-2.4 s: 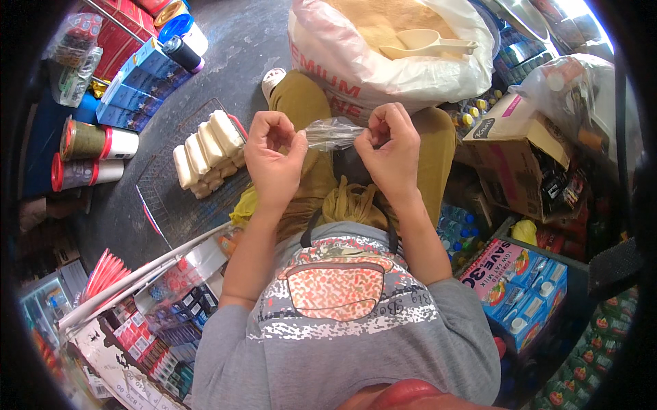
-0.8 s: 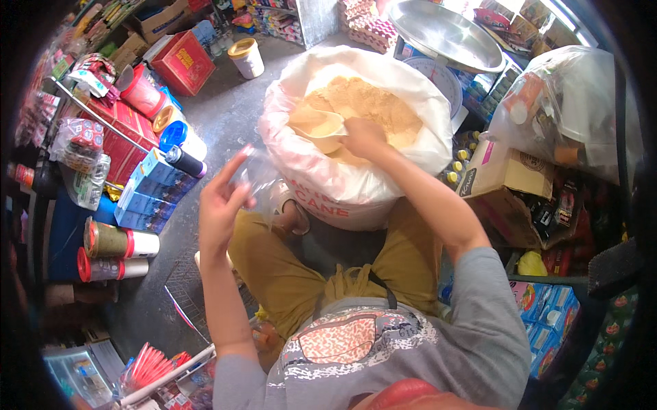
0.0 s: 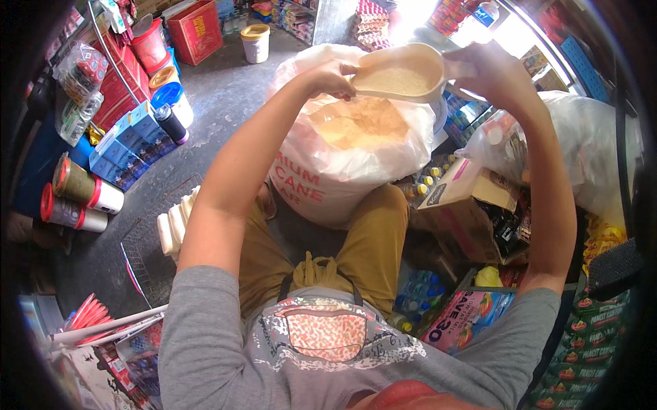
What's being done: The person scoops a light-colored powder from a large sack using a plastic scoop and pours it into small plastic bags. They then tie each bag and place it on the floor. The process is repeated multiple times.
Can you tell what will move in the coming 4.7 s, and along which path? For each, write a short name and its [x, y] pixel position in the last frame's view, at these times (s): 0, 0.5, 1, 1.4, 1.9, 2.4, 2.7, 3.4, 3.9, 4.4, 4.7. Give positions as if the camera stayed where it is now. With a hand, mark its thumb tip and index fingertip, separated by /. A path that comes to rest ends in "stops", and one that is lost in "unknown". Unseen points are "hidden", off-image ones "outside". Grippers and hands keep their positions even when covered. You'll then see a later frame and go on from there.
cream plastic scoop: [402, 74] [391, 60] [355, 133] [350, 116] [404, 70] [389, 59] [390, 58] [373, 130] stops
small clear plastic bag: [344, 106] [337, 112] [327, 105] [326, 99] [326, 101] [328, 106] [326, 106] [329, 101] [400, 48] [462, 56] [468, 64]
left hand: [352, 93]/[364, 76] [349, 90]/[358, 74] [333, 75]/[343, 62] [321, 83]/[334, 68] [331, 85]/[334, 63] [340, 86]/[343, 63] [340, 86]/[346, 67] [335, 79]/[339, 64] [325, 100]/[343, 89] [238, 179]/[219, 150] [222, 197]/[207, 181]
right hand: [458, 82]/[449, 54] [442, 47]/[430, 22] [374, 125]/[376, 125] [363, 128]/[372, 125] [460, 93]/[458, 68] [454, 54]/[440, 28] [453, 53]/[443, 30] [343, 89]/[344, 87] outside/[437, 6] [494, 31]/[492, 38] [506, 50]/[501, 52]

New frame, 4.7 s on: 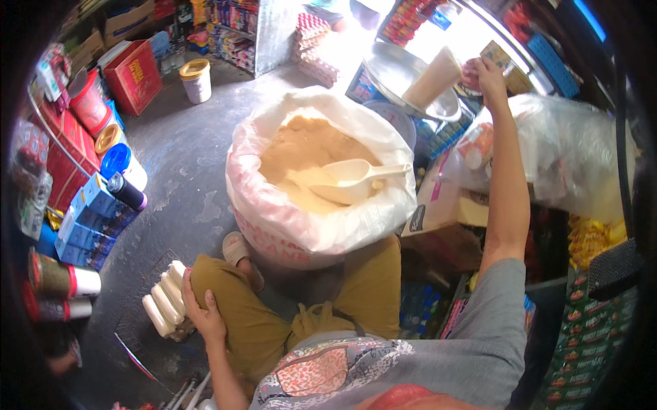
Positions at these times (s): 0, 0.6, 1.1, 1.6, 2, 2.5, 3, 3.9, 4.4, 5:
small clear plastic bag: [432, 80] [430, 79] [434, 83] [423, 142] [352, 201] [344, 208] [283, 290] [193, 307] [259, 300] [278, 293]
left hand: [210, 289]/[187, 272] [211, 286]/[192, 270] [211, 286]/[192, 271] [375, 193]/[357, 150] [355, 178]/[369, 184] [367, 238]/[354, 186] [264, 264]/[278, 247] [153, 309]/[170, 270] [228, 303]/[218, 258] [258, 249]/[257, 244]
right hand: [473, 60]/[466, 61] [463, 66]/[461, 65] [461, 58]/[470, 58] [463, 59]/[461, 71] [330, 122]/[343, 133] [385, 137]/[387, 156] [306, 270]/[310, 250] [163, 250]/[169, 274] [232, 250]/[224, 268] [284, 271]/[289, 264]

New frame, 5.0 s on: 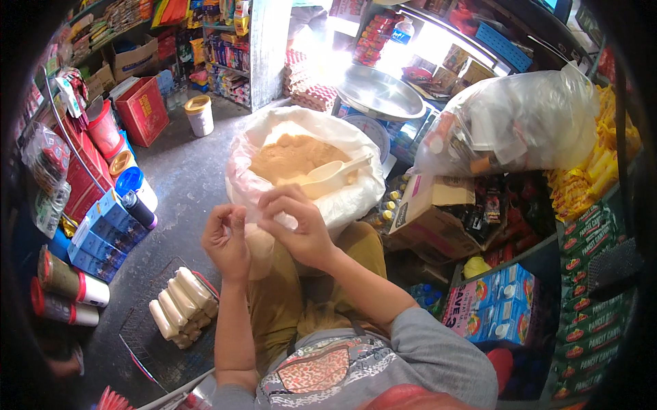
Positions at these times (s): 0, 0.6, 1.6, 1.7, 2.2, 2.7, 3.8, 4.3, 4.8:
small clear plastic bag: [258, 247] [263, 247] [248, 245] [225, 205] [243, 228] [256, 246] [256, 260] [264, 263] [260, 266]
left hand: [243, 211]/[243, 208] [251, 225]/[247, 225] [218, 227]/[225, 239] [187, 196]/[197, 200] [229, 269]/[228, 265] [245, 232]/[243, 239] [250, 247]/[247, 239] [252, 265]/[255, 260] [242, 267]/[242, 260]
right hand: [261, 225]/[265, 219] [275, 224]/[283, 220] [236, 210]/[252, 215] [205, 177]/[214, 178] [267, 244]/[266, 240] [269, 207]/[276, 218] [259, 247]/[257, 240] [262, 255]/[261, 239] [262, 257]/[276, 258]

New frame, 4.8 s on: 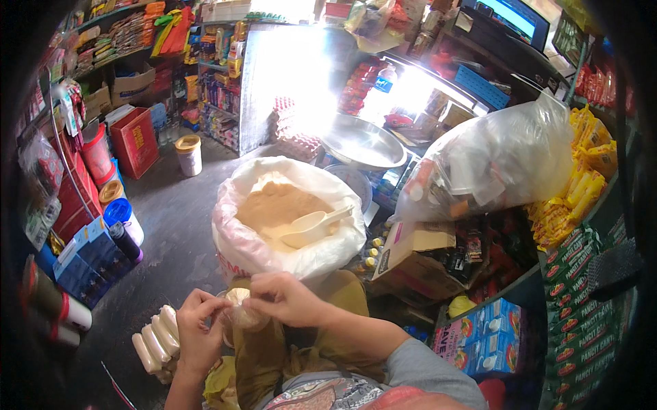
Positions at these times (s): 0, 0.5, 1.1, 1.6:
left hand: [227, 310]/[227, 303] [232, 283]/[236, 280] [229, 299]/[230, 300] [234, 301]/[232, 296]
right hand: [246, 302]/[260, 303] [235, 284]/[243, 278] [267, 69]/[256, 58] [245, 303]/[239, 294]

